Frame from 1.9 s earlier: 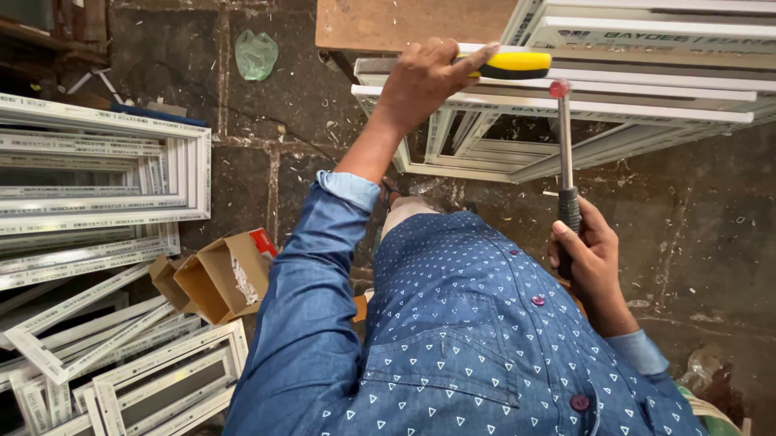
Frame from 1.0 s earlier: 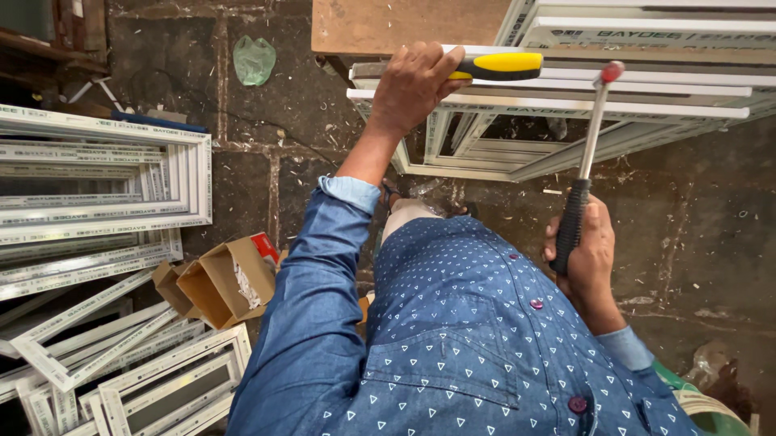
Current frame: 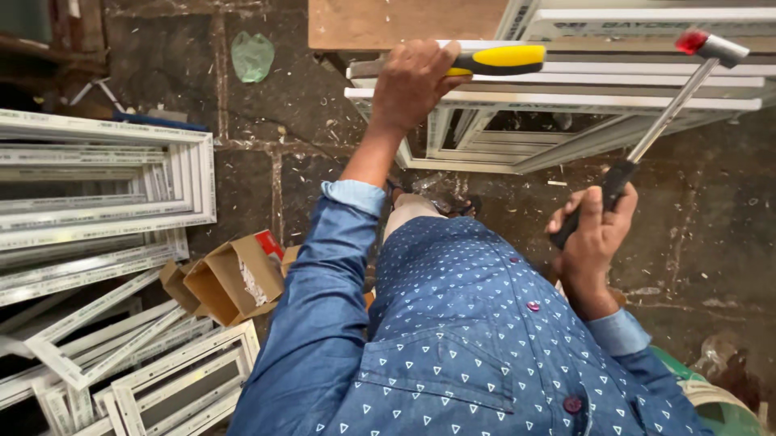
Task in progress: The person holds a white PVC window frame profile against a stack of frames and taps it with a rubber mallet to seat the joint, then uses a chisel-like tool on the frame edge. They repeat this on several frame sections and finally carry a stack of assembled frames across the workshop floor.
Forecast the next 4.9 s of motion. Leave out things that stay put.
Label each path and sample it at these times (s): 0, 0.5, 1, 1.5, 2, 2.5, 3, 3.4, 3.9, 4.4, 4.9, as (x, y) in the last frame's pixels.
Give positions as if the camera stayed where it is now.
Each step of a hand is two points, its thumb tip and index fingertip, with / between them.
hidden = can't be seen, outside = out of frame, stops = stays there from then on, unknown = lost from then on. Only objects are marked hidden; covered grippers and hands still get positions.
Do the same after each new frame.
red-tipped mallet with black grip: (643, 145) (600, 154) (564, 160) (586, 165) (647, 152) (705, 171) (688, 145) (636, 153) (620, 156) (611, 158) (609, 157)
left hand: (468, 80)/(454, 45) (466, 82)/(454, 45) (469, 82)/(456, 47) (469, 85)/(458, 49) (469, 84)/(457, 49) (469, 82)/(456, 46) (470, 84)/(457, 50) (476, 68)/(468, 33) (472, 71)/(462, 34) stops
right hand: (595, 190)/(605, 176) (568, 194)/(575, 181) (550, 202)/(555, 185) (575, 202)/(579, 187) (610, 194)/(619, 185) (649, 195)/(658, 186) (641, 177)/(648, 173) (601, 192)/(610, 184) (589, 194)/(600, 185) (580, 198)/(591, 187) (579, 196)/(587, 187)

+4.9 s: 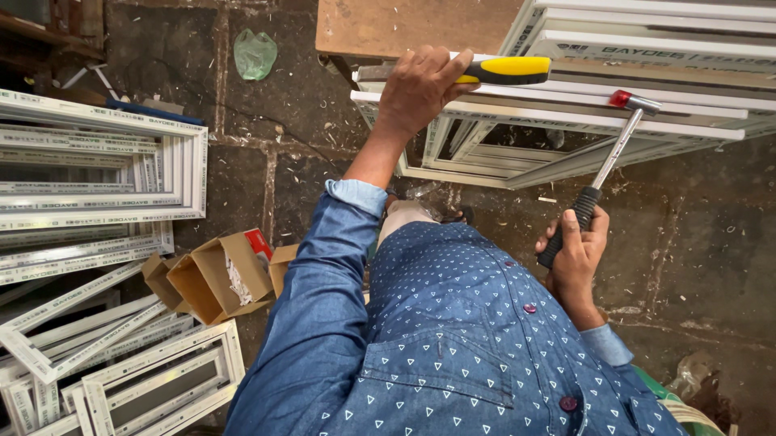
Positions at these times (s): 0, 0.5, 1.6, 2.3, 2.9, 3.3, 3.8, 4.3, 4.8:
red-tipped mallet with black grip: (600, 177) (600, 178) (620, 163) (577, 175) (575, 178) (574, 176) (677, 173) (567, 168) (671, 163)
left hand: (474, 87)/(467, 50) (475, 88)/(464, 52) (468, 85)/(451, 52) (473, 92)/(464, 58) (473, 91)/(462, 57) stops
right hand: (570, 212)/(578, 204) (568, 213)/(577, 206) (585, 206)/(594, 196) (552, 216)/(563, 200) (551, 218)/(561, 203) (551, 218)/(560, 203) (617, 212)/(633, 195) (553, 214)/(564, 191) (629, 196)/(644, 192)

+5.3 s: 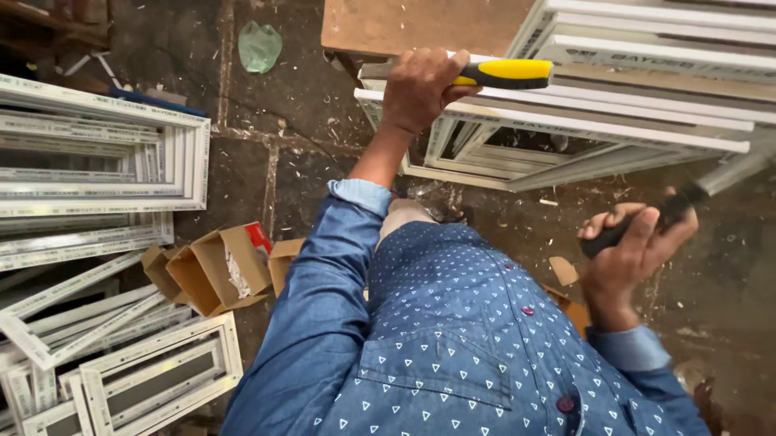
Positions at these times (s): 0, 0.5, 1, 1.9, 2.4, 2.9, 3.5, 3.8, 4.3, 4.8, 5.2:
yellow and black handled chisel: (469, 73) (463, 63) (480, 96) (470, 95) (469, 88) (467, 80) (462, 92) (459, 90) (461, 86) (458, 81) (455, 83)
red-tipped mallet with black grip: (713, 183) (728, 178) (643, 178) (613, 182) (607, 182) (603, 182) (600, 183) (598, 183) (717, 214) (620, 186) (638, 190)
left hand: (477, 91)/(462, 55) (473, 81)/(458, 45) (488, 112)/(484, 77) (478, 113)/(467, 77) (479, 103)/(465, 69) (480, 97)/(462, 60) (473, 91)/(446, 62) (468, 95)/(441, 78) (476, 93)/(440, 81) (473, 90)/(440, 68) (472, 91)/(441, 73)
right hand: (650, 213)/(663, 200) (668, 204)/(678, 197) (603, 216)/(617, 203) (579, 221)/(591, 209) (573, 221)/(588, 209) (561, 221)/(584, 207) (556, 225)/(582, 209) (558, 225)/(583, 209) (630, 228)/(654, 213) (571, 218)/(583, 201) (584, 209)/(587, 208)

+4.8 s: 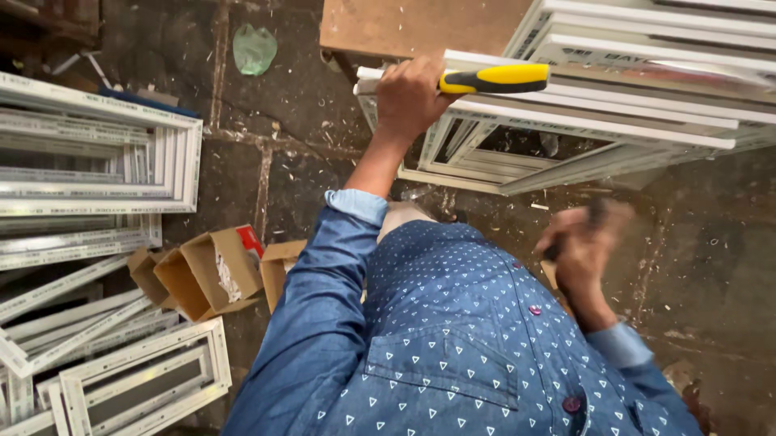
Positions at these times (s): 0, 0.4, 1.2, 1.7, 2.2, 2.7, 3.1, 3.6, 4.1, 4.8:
yellow and black handled chisel: (455, 82) (451, 83) (436, 84) (388, 161) (332, 104) (348, 111) (374, 91) (369, 95) (375, 111) (372, 108)
red-tipped mallet with black grip: (612, 184) (630, 187) (707, 178) (606, 155) (557, 82) (550, 70) (555, 72) (556, 69) (556, 65) (556, 61)
left hand: (469, 90)/(437, 69) (468, 92)/(438, 74) (450, 87)/(433, 68) (397, 147)/(387, 146) (368, 114)/(367, 112) (371, 128)/(372, 134) (397, 111)/(391, 115) (388, 119)/(383, 124) (390, 142)/(384, 122) (378, 139)/(383, 119)
right hand: (566, 216)/(577, 199) (579, 206)/(581, 205) (640, 194)/(661, 187) (564, 198)/(588, 181) (519, 141)/(547, 117) (508, 115)/(535, 99) (513, 115)/(540, 101) (514, 114)/(539, 100) (514, 111)/(539, 96) (515, 110)/(540, 93)

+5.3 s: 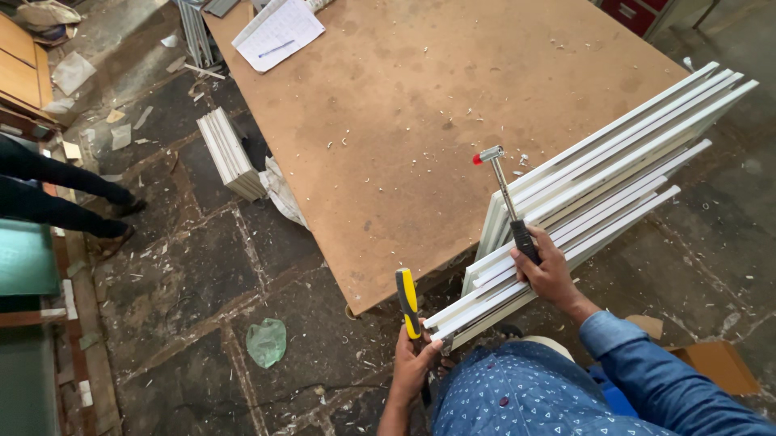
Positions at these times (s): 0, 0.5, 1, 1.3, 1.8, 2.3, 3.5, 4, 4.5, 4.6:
yellow and black handled chisel: (412, 325) (415, 325) (403, 334) (386, 338) (366, 355) (349, 366) (392, 334) (413, 327) (416, 322) (417, 321)
red-tipped mallet with black grip: (510, 208) (510, 209) (500, 215) (485, 220) (456, 235) (444, 246) (480, 224) (502, 216) stops
left hand: (441, 343)/(426, 322) (431, 348)/(424, 319) (421, 356)/(411, 327) (410, 360)/(397, 331) (388, 368)/(368, 341) (370, 365)/(352, 352) (413, 342)/(402, 330) (439, 339)/(424, 324) (442, 333)/(428, 318) (443, 333)/(427, 317)
right hand: (514, 252)/(519, 229) (514, 253)/(518, 229) (504, 260)/(510, 233) (494, 266)/(497, 239) (480, 282)/(471, 254) (474, 293)/(461, 262) (492, 274)/(492, 243) (507, 263)/(515, 234) stops

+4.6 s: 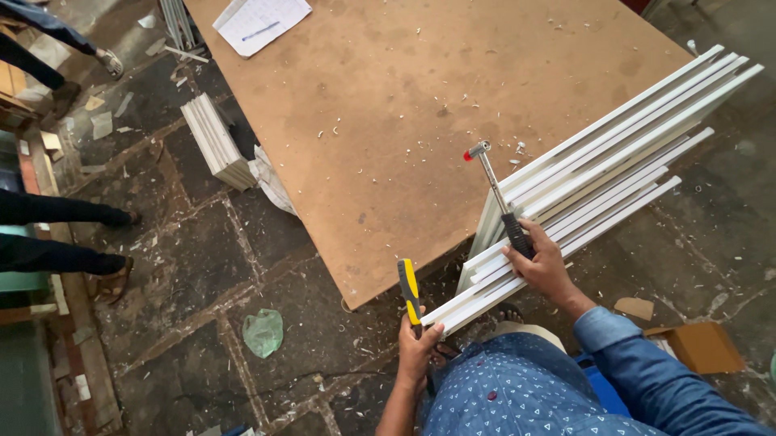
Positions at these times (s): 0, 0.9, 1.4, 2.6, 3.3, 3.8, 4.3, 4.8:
yellow and black handled chisel: (413, 312) (405, 315) (388, 322) (362, 337) stops
red-tipped mallet with black grip: (501, 201) (491, 205) (461, 219) (438, 229) stops
left hand: (440, 324)/(424, 308) (431, 324)/(415, 308) (413, 329)/(398, 312) (378, 326)/(366, 318) stops
right hand: (505, 250)/(513, 224) (498, 253)/(502, 226) (483, 268)/(476, 240) (469, 276)/(453, 244) (471, 281)/(457, 250) (468, 275)/(457, 243) stops

